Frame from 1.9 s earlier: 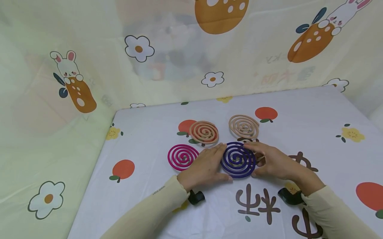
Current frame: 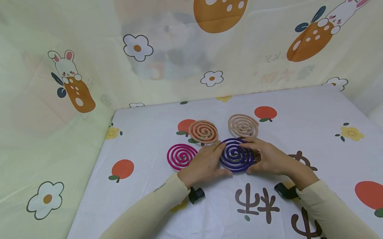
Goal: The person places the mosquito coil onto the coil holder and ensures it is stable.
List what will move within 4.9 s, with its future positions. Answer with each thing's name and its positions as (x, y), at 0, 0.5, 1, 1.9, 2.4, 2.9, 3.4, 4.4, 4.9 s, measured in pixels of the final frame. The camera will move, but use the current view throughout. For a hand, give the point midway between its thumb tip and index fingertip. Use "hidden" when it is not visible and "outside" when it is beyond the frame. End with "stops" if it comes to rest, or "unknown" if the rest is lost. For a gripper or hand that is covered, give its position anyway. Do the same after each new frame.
right hand: (247, 157) (248, 156) (248, 157) (248, 159) (249, 158) (249, 157) (251, 155) (266, 138) (276, 119)

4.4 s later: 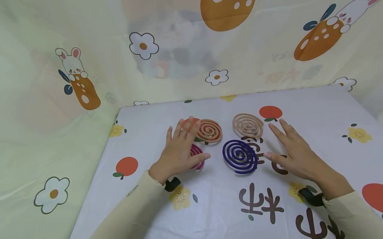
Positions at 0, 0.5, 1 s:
left hand: (209, 137) (194, 123) unknown
right hand: (271, 138) (282, 119) (276, 103)

